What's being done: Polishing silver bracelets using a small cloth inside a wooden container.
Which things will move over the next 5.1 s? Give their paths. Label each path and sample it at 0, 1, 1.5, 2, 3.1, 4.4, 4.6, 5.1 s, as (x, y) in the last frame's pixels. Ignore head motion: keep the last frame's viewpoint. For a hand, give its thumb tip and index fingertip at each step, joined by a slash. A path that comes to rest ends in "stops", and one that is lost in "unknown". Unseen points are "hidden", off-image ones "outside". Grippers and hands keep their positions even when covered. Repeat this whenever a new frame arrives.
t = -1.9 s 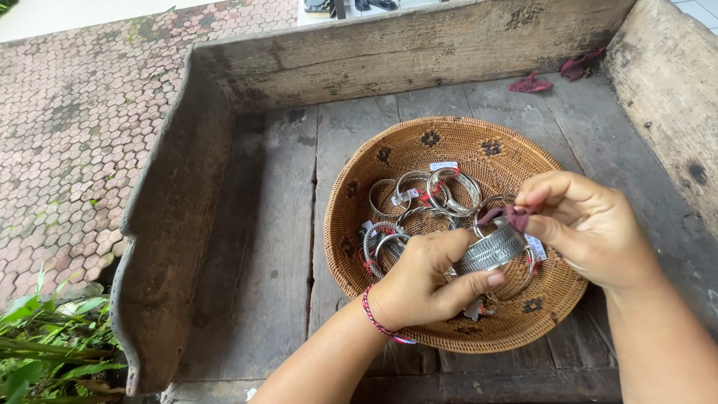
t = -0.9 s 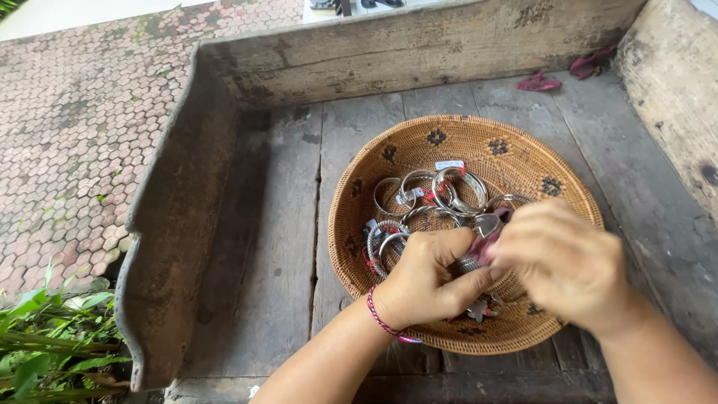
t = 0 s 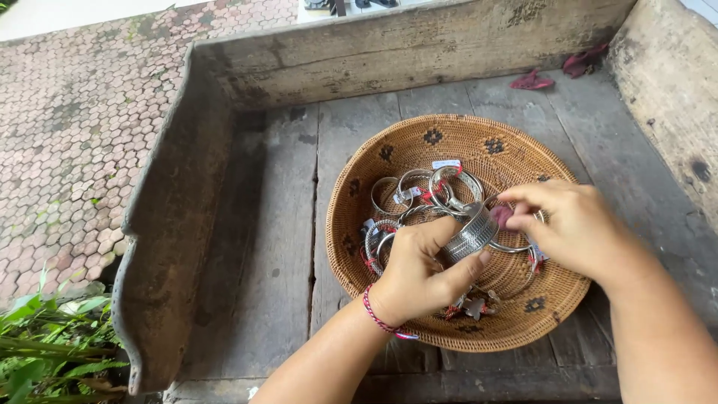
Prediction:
small maroon polishing cloth: (503, 215) (507, 196) (477, 241) (468, 246) (481, 233) (474, 249) (488, 226) (488, 223)
wide textured silver cuff: (471, 233) (474, 238) (462, 248) (475, 226) (470, 229) (476, 227) (471, 245) (474, 243)
left hand: (484, 255)/(448, 265) (487, 261)/(450, 264) (485, 265)/(474, 264) (476, 267)/(478, 262) (488, 264)/(502, 241) (477, 264)/(453, 272) (470, 269)/(468, 270) (472, 267)/(481, 253)
right hand: (510, 222)/(499, 197) (514, 216)/(522, 201) (501, 266)/(483, 244) (497, 251)/(477, 243) (503, 232)/(493, 237) (496, 266)/(484, 250) (505, 240)/(501, 232) (502, 233)/(503, 212)

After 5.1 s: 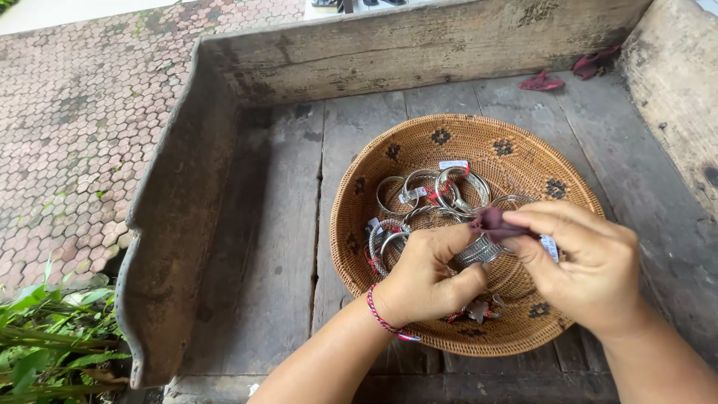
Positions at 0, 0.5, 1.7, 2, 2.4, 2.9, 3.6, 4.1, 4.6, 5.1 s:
small maroon polishing cloth: (495, 224) (477, 249) (495, 225) (492, 210) (494, 219) (476, 247) (484, 238) (509, 243) (524, 223) (496, 241)
wide textured silver cuff: (480, 245) (482, 225) (485, 249) (485, 245) (482, 248) (478, 225) (477, 238) (487, 264) (497, 236) (483, 225)
left hand: (477, 269)/(487, 255) (484, 268)/(476, 268) (489, 272)/(458, 274) (500, 273)/(464, 268) (496, 276)/(497, 250) (496, 271)/(464, 266) (500, 276)/(476, 265) (506, 298)/(472, 281) (502, 276)/(480, 274) (498, 273)/(482, 268)
right hand: (509, 235)/(510, 214) (491, 262)/(484, 253) (506, 233)/(507, 222) (510, 218)/(510, 213) (511, 224)/(506, 211) (500, 239)/(490, 242) (500, 236)/(494, 230) (520, 245)/(509, 235) (538, 225)/(534, 215) (510, 237)/(507, 228)

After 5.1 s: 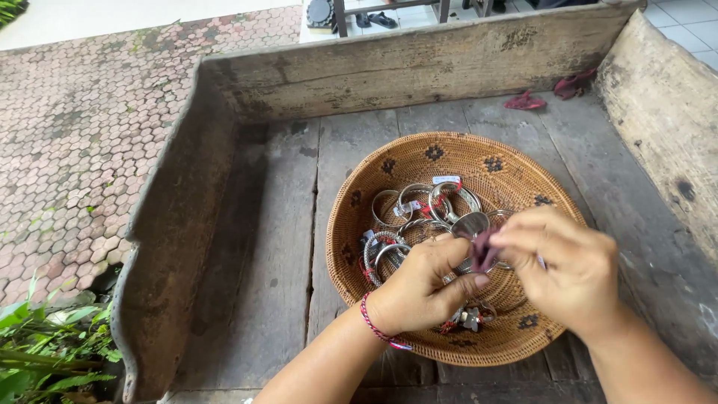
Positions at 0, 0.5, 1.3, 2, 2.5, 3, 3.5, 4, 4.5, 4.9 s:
small maroon polishing cloth: (485, 250) (466, 269) (476, 269) (465, 272) (484, 242) (474, 264) (472, 280) (494, 244) (504, 232) (489, 245)
wide textured silver cuff: (472, 236) (469, 233) (472, 234) (472, 234) (477, 249) (466, 241) (464, 237) (467, 242) (475, 245) (466, 253)
left hand: (487, 281)/(472, 277) (485, 273)/(461, 278) (480, 274)/(480, 285) (485, 275)/(459, 280) (488, 278)/(471, 275) (476, 282)/(478, 282) (461, 280)/(479, 291) (477, 277)/(481, 275) (466, 285)/(463, 290) (486, 284)/(463, 291)
right hand: (498, 247)/(495, 238) (479, 273)/(471, 265) (503, 251)/(488, 253) (487, 269)/(473, 268) (501, 239)/(493, 234) (494, 265)/(478, 265) (494, 265)/(479, 270) (509, 236)/(501, 238) (520, 234)/(510, 228) (503, 247)/(500, 238)

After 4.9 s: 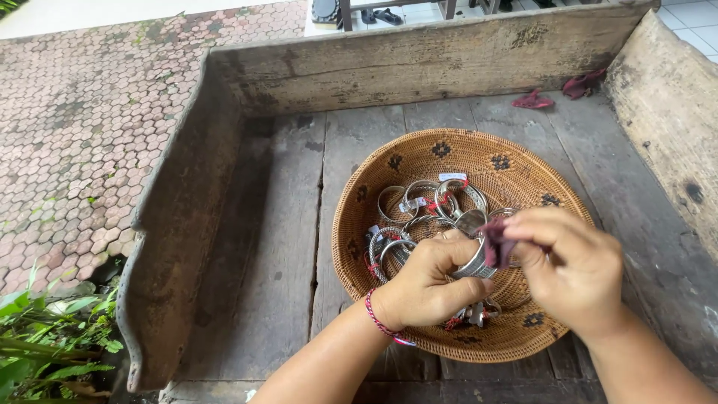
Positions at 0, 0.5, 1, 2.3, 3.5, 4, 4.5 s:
small maroon polishing cloth: (497, 242) (475, 279) (498, 249) (507, 200) (462, 258) (478, 258) (495, 243)
wide textured silver cuff: (475, 249) (483, 242) (478, 252) hidden (402, 205) stops
engraved silver bangle: (461, 201) (461, 201) (461, 201) (463, 204) (468, 223) (466, 235) (472, 251)
left hand: (493, 281)/(470, 288) (481, 284)/(457, 290) (474, 286)/(469, 305) (443, 222)/(449, 207) (443, 275)/(463, 264) (455, 268)/(466, 274) (464, 269)/(471, 275)
right hand: (512, 244)/(508, 235) (492, 291)/(483, 279) (516, 242)/(509, 239) (520, 199)/(520, 194) (481, 263)/(471, 250) (505, 247)/(487, 245) (509, 235)/(500, 232)

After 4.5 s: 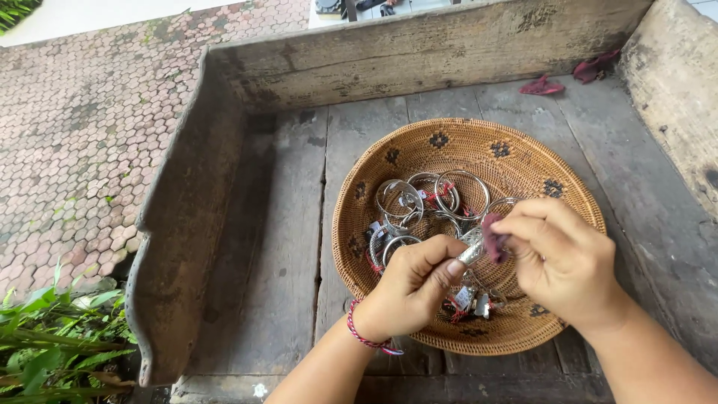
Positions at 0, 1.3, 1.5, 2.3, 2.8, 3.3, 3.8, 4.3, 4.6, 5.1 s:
small maroon polishing cloth: (494, 237) (469, 266) (483, 254) (497, 225) (469, 264) (465, 273) (497, 240) (527, 220) (498, 242) (454, 289)
left hand: (462, 264)/(470, 269) (456, 263)/(467, 276) (459, 264)/(469, 269) (464, 267)/(472, 268) (459, 262)/(465, 276) (456, 258)/(477, 266) (460, 266)/(470, 267) (459, 275)/(485, 250) (469, 279)/(483, 273) (442, 278)/(480, 271)
right hand: (508, 228)/(499, 226) (487, 261)/(472, 258) (495, 246)/(483, 243) (511, 220)/(502, 216) (485, 255)/(473, 251) (482, 265)/(468, 258) (503, 242)/(497, 230) (522, 224)/(511, 214) (497, 246)/(495, 237) (465, 284)/(457, 273)

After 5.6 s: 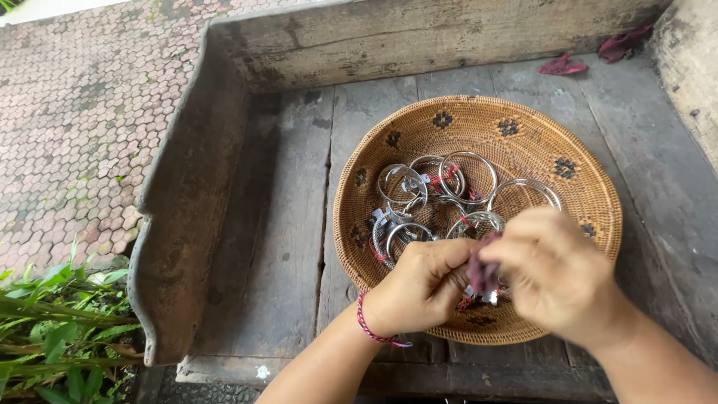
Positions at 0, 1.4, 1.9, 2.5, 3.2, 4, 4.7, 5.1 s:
small maroon polishing cloth: (484, 265) (532, 222) (511, 231) (474, 263) (468, 273) (470, 272) (465, 268) (462, 279)
engraved silver bangle: (475, 232) (493, 241) (486, 235) (492, 223) (496, 225) (495, 226) (496, 229) (490, 226)
left hand: (462, 267)/(476, 286) (476, 270)/(484, 276) (477, 273)/(481, 274) (473, 260)/(467, 286) (473, 273)/(486, 271) (460, 287)/(491, 266) (466, 277)/(485, 261) (463, 283)/(486, 271)
right hand: (508, 250)/(490, 250) (533, 232)/(513, 214) (519, 233)/(516, 214) (488, 260)/(484, 247) (496, 261)/(482, 248) (486, 278)/(483, 252) (488, 274)/(475, 256) (489, 269)/(481, 250)

